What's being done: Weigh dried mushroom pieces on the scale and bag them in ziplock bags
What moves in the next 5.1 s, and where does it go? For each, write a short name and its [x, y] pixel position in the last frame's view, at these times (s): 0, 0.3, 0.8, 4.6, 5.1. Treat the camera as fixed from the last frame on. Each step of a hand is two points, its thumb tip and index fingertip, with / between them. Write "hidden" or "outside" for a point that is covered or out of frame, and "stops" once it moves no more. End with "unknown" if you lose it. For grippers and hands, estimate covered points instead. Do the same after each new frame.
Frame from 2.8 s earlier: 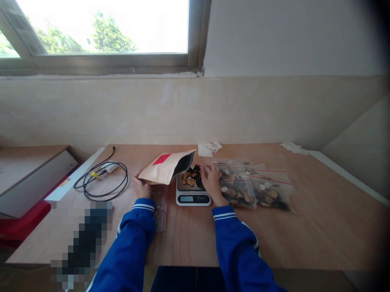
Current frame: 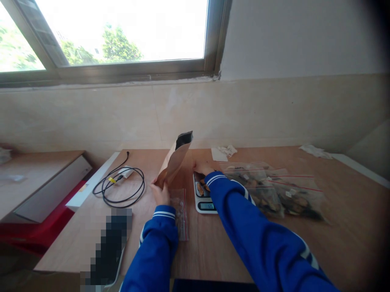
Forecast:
brown kraft paper pouch: [174, 161] [173, 160] [171, 159] hidden [165, 156]
right hand: [191, 163]/[193, 165] [196, 165]/[194, 163] [205, 152]/[199, 149] [220, 194]/[217, 188] [215, 191]/[213, 185]

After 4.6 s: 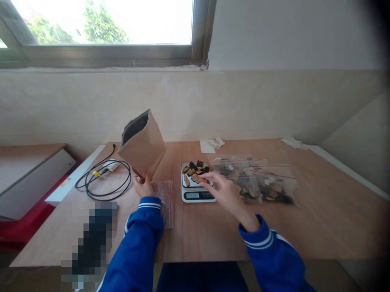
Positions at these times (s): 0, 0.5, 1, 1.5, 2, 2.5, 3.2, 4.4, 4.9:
clear ziplock bag with red seal: [164, 204] [164, 204] [164, 204] [164, 204] [164, 204] [164, 210] [179, 207] [170, 181] [169, 182]
right hand: [202, 184]/[200, 179] [200, 182]/[198, 177] [215, 184]/[209, 179] [216, 185]/[209, 181] [219, 184]/[212, 182] [192, 211]/[184, 208] [178, 211]/[173, 212] [204, 174]/[200, 169] [202, 175]/[200, 166]

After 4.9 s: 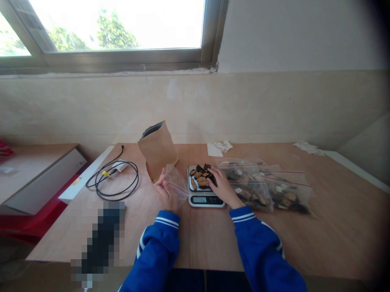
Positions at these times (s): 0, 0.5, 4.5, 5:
right hand: [209, 178]/[207, 169] [215, 178]/[212, 174] [173, 179]/[177, 178] [172, 181]/[168, 175]

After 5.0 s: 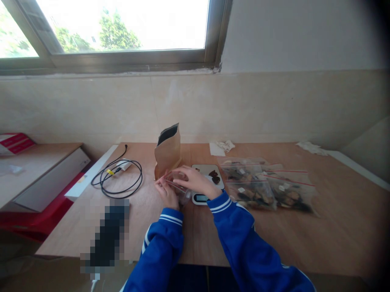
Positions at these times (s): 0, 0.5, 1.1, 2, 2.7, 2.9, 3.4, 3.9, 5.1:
clear ziplock bag with red seal: hidden [178, 185] [178, 185] [179, 185] [180, 185] [179, 186] [179, 189] [182, 186] [199, 192]
bunch of dark dried mushroom pieces: [214, 176] [214, 176] [214, 176] [212, 176] [213, 173] [192, 174] [179, 180] hidden hidden
right hand: [176, 179]/[172, 173] [194, 171]/[189, 169] [194, 179]/[192, 176] [207, 174]/[205, 167] [208, 173]/[205, 170] [189, 178]/[183, 169] [176, 175]/[171, 170] [181, 196]/[199, 180] [222, 186]/[211, 183]

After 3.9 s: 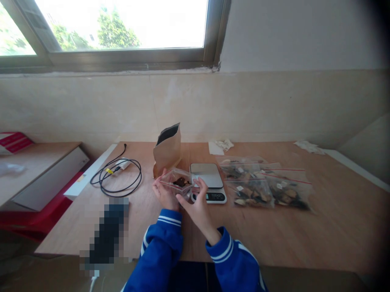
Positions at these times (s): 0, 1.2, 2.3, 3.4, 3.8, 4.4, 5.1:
clear ziplock bag with red seal: [181, 185] [197, 191] [207, 204] [210, 204] stops
left hand: [157, 181]/[162, 180] [192, 195]/[192, 186] [189, 189]/[189, 191] [190, 192]/[187, 192] [188, 191]/[185, 191] [194, 194]/[191, 195] [193, 195]/[190, 196]
right hand: [180, 194]/[198, 179] [220, 184]/[209, 182] [228, 190]/[228, 195] [232, 192]/[229, 191] stops

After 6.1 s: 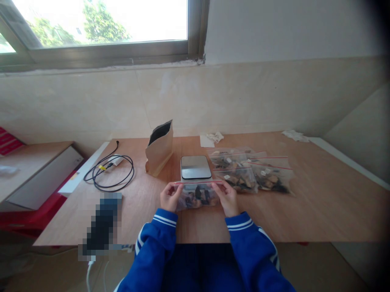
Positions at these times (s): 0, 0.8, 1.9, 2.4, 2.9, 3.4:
left hand: [183, 185]/[181, 186] [188, 186]/[186, 186] [192, 188]/[191, 187] [191, 189]/[190, 188] [195, 190]/[193, 189] [195, 191]/[194, 191]
right hand: [213, 184]/[211, 184] [210, 185]/[208, 185] [208, 188]/[207, 187] [208, 188]/[209, 187] [205, 190]/[204, 188] [205, 190]/[204, 189]

